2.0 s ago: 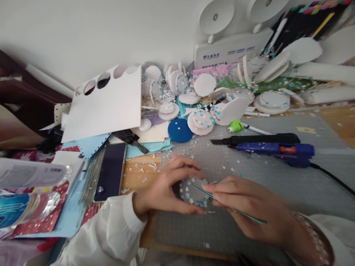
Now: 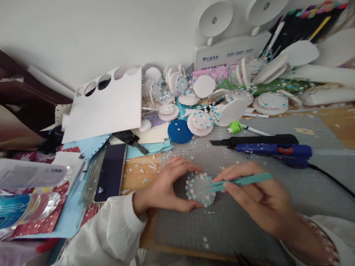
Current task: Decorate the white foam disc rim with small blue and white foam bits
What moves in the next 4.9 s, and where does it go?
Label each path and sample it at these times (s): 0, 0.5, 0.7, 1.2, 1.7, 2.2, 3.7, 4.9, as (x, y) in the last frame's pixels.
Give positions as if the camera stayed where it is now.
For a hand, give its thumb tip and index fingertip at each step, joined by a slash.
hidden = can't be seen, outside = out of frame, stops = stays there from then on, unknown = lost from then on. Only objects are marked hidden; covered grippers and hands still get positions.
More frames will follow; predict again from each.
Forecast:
teal tweezers: (240, 182) (223, 191) (212, 198) (217, 199) (219, 199) (214, 197) (267, 203) hidden
white foam disc with blue and white bits: (200, 188) (196, 189) (194, 191) (195, 193) (195, 192) (195, 190) (196, 188) (197, 194)
left hand: (203, 211)/(204, 173) (203, 213)/(205, 173) (204, 214)/(207, 175) (207, 216)/(208, 179) (209, 214)/(210, 177) (208, 211)/(211, 177) (205, 219)/(202, 177) (203, 221)/(203, 179)
right hand: (227, 182)/(227, 182) (220, 188)/(213, 189) (206, 196)/(202, 196) (208, 189)/(202, 191) (208, 188)/(204, 192) (206, 188)/(202, 190) (244, 194)/(254, 201) unknown

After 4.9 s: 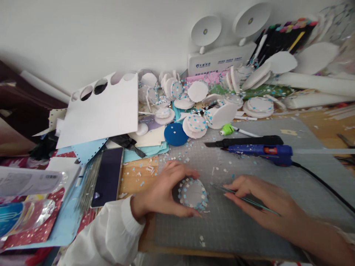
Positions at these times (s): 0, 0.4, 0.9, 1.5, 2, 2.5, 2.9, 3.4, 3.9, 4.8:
teal tweezers: hidden (253, 190) (225, 179) (229, 180) (229, 183) (229, 183) (229, 182) (229, 183) (223, 182) (170, 195)
tiny blue foam bit: hidden hidden (191, 178) (190, 175) (191, 176) (192, 177) (192, 176) (192, 176) (197, 167) (188, 166)
left hand: (199, 220)/(198, 180) (199, 231)/(200, 180) (190, 183)/(195, 179) (186, 175)/(190, 177) (190, 178)/(193, 180) (190, 178)/(193, 180) (190, 177)/(192, 180) (192, 177)/(193, 180) (190, 177)/(193, 181) (173, 164)/(173, 182)

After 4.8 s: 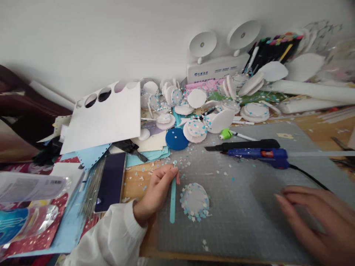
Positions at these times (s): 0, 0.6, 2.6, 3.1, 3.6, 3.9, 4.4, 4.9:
teal tweezers: (173, 198) (175, 201) (178, 201) (179, 200) (179, 201) (178, 200) (178, 202) (181, 200)
blue hot glue gun: (258, 154) (258, 157) (239, 164) (240, 164) (241, 167) (240, 159) (235, 158) (230, 157)
tiny blue foam bit: (190, 169) (184, 169) (190, 173) (190, 172) (190, 173) (187, 171) (185, 170) (182, 166)
left hand: (176, 167)/(176, 185) (185, 175)/(183, 195) (191, 179)/(186, 201) (191, 178)/(186, 201) (191, 179)/(186, 200) (190, 176)/(186, 198) (185, 177)/(187, 195) (183, 170)/(189, 185)
right hand: (278, 201)/(280, 200) (262, 167)/(270, 171) (229, 172)/(243, 185) (230, 172)/(241, 182) (229, 170)/(234, 167) (232, 159)/(241, 159) (230, 160)/(237, 156) (225, 210)/(212, 199)

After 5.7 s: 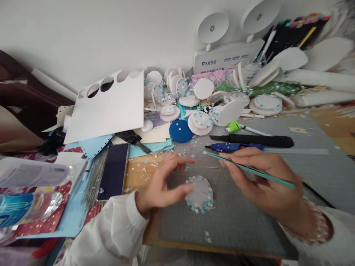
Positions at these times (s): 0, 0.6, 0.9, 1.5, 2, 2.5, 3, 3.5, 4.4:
teal tweezers: (250, 169) (241, 175) (239, 178) (238, 178) (236, 178) (231, 174) (230, 173) (232, 173) (241, 172)
white foam disc with blue and white bits: (199, 193) (198, 192) (199, 190) (199, 188) (198, 184) (197, 183) (196, 183) (198, 184) (198, 188)
tiny blue foam bit: (205, 152) (204, 184) (203, 187) hidden hidden hidden hidden hidden hidden
left hand: (195, 191)/(196, 164) (207, 215)/(208, 180) (207, 214)/(207, 180) (207, 211)/(208, 176) (207, 210)/(210, 174) (208, 210)/(206, 177) (209, 210)/(205, 176) (212, 209)/(206, 178) (211, 216)/(207, 180)
right hand: (228, 167)/(228, 162) (227, 177)/(231, 180) (224, 181)/(228, 181) (223, 180)/(227, 183) (224, 179)/(226, 182) (218, 174)/(225, 177) (219, 173)/(226, 175) (219, 173)/(227, 176) (228, 171)/(233, 173)

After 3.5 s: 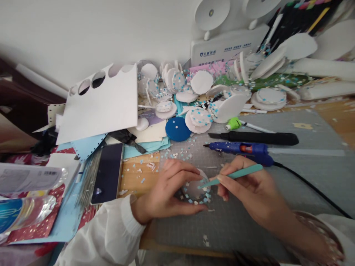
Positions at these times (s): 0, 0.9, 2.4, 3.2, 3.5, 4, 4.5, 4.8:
teal tweezers: (231, 176) (241, 175) (234, 177) (237, 181) (238, 182) (238, 184) (236, 182) (232, 180)
left hand: (210, 215)/(203, 181) (209, 223)/(204, 184) (207, 220)/(197, 178) (209, 220)/(199, 178) (209, 221)/(201, 178) (208, 220)/(204, 179) (208, 219)/(205, 174) (194, 196)/(193, 176)
right hand: (217, 176)/(226, 179) (227, 175)/(233, 176) (223, 177)/(227, 178) (223, 181)/(227, 182) (222, 184)/(226, 183) (222, 186)/(226, 186) (221, 183)/(224, 183) (221, 180)/(225, 181)

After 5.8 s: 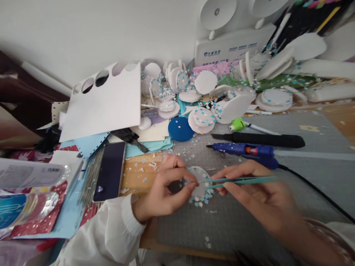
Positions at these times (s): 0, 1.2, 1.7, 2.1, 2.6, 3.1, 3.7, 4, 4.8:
teal tweezers: (237, 182) (239, 184) (244, 188) (247, 190) (230, 202) (231, 203) (228, 199) (228, 196) (251, 181)
white foam disc with blue and white bits: (197, 185) (198, 191) (197, 194) (199, 190) (202, 185) (204, 180) (200, 190) (198, 191) (184, 184)
left hand: (196, 183)/(197, 185) (199, 185)/(195, 189) (202, 191)/(195, 194) (200, 190)/(196, 190) (204, 196)/(202, 189) (205, 195)/(205, 193) (212, 225)/(211, 169) (212, 224)/(211, 175) (197, 213)/(187, 169)
right hand: (225, 183)/(229, 183) (225, 186)/(228, 184) (227, 190)/(232, 188) (235, 180)/(234, 188) (215, 202)/(212, 202) (215, 201)/(212, 208) (214, 193)/(215, 196) (212, 191)/(210, 192) (229, 180)/(226, 183)

